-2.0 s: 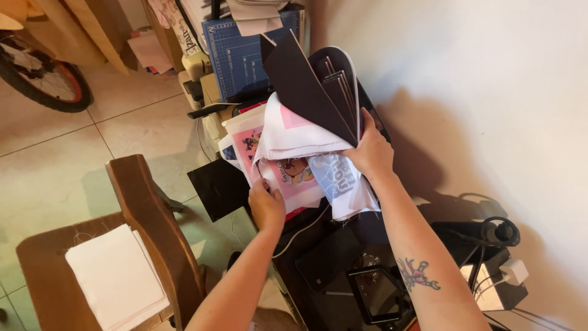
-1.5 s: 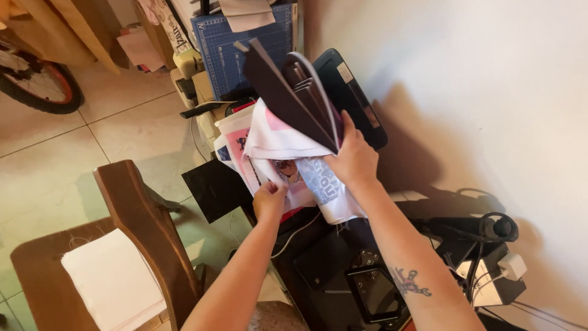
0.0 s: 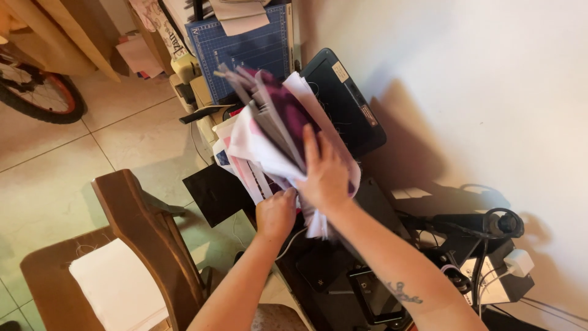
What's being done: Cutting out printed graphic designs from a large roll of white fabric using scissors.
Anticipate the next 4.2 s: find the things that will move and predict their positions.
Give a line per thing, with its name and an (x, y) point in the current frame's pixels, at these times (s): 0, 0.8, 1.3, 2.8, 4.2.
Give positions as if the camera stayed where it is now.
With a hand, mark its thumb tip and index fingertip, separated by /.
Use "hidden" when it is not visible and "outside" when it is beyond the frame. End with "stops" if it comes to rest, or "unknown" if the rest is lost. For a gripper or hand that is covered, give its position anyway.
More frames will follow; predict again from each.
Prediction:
stack of printed mats and fabric pieces: (280, 129) (317, 77) (298, 136) (306, 184) (306, 184)
pink capybara print fabric square: (283, 185) (315, 171) (224, 223) (322, 117) (306, 147)
left hand: (292, 197)/(292, 197) (296, 156)/(302, 154) (210, 194)/(218, 198) (274, 158)/(274, 158) (273, 196)/(274, 198)
right hand: (297, 179)/(308, 125) (377, 107)/(378, 54) (296, 161)/(281, 146) (355, 134)/(355, 129) (286, 205)/(287, 201)

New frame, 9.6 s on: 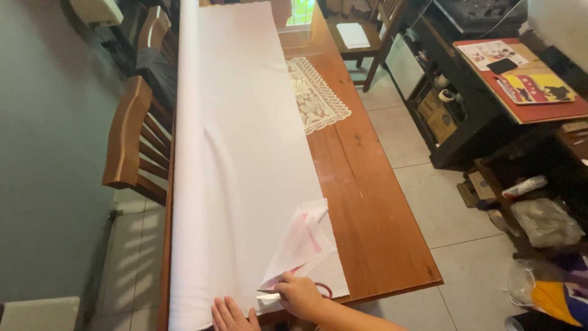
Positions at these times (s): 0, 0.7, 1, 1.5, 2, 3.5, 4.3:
pink capybara print fabric square: (300, 245) (301, 253) (301, 253) (301, 253) (301, 253) (300, 261) (291, 256)
large roll of white fabric: (188, 161) (185, 147) (184, 143) (182, 145) (182, 151) (178, 187) (178, 187)
dark-handled scissors: (287, 291) (346, 255) (350, 260) (352, 261) (332, 239) (353, 279) (355, 279)
left hand: (252, 304)/(230, 296) (205, 292)/(160, 268) (198, 295)/(157, 273) (202, 302)/(156, 281) (215, 292)/(183, 272) (254, 268)/(247, 257) (247, 276)/(239, 274)
right hand: (278, 296)/(275, 289) (335, 262)/(349, 259) (339, 265)/(349, 271) (340, 264)/(353, 270) (325, 242)/(334, 237) (343, 281)/(348, 284) (344, 283)/(349, 284)

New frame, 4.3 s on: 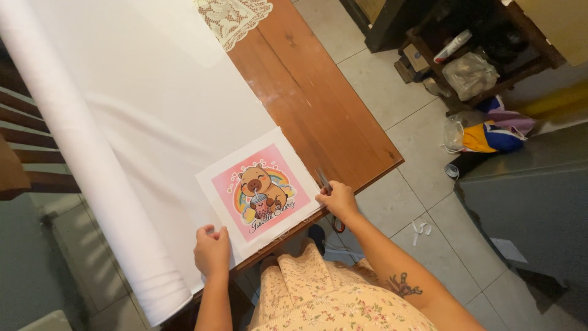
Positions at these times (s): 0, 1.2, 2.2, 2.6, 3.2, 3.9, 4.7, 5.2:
dark-handled scissors: (328, 190) (251, 260) (272, 298) (263, 303) (251, 291) (252, 286) stops
left hand: (222, 229)/(214, 230) (219, 240)/(243, 240) (235, 277)/(232, 266) (241, 268)/(236, 264) stops
right hand: (319, 197)/(324, 197) (275, 271)/(268, 264) (269, 314)/(285, 329) (259, 316)/outside (247, 305)/(266, 314) (246, 304)/(270, 311) (245, 305)/(268, 318) (242, 301)/(270, 303)

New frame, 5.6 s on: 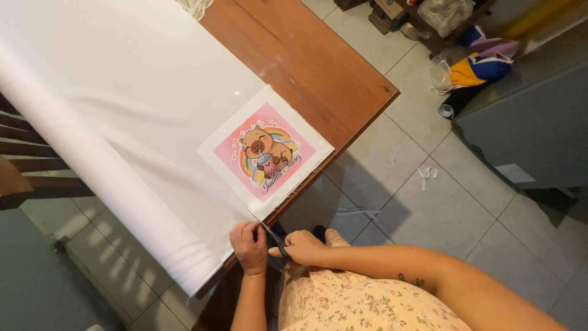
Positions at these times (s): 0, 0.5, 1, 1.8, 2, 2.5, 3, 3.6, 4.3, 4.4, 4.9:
dark-handled scissors: (271, 235) (269, 233) (266, 229) (260, 222) (258, 220) (254, 215) (250, 213) (245, 208) (240, 202) (237, 200) (233, 196)
right hand: (269, 251)/(295, 251) (266, 248)/(292, 248) (261, 243)/(287, 248) (255, 238)/(279, 246) (253, 236)/(278, 246) (252, 233)/(271, 244) (245, 229)/(263, 242) (238, 222)/(261, 235) (232, 217)/(258, 225) (229, 215)/(256, 223) (223, 210)/(251, 217)

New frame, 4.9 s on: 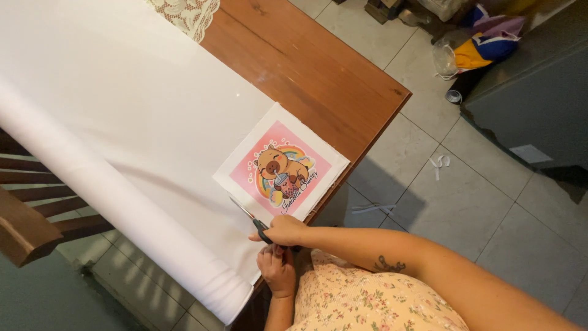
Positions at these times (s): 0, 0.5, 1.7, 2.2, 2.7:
dark-handled scissors: (256, 222) (251, 218) (238, 208) (234, 203) (230, 199)
right hand: (249, 237)/(277, 240) (244, 234)/(269, 239) (230, 221)/(252, 233) (226, 216)/(247, 226) (221, 212)/(243, 223)

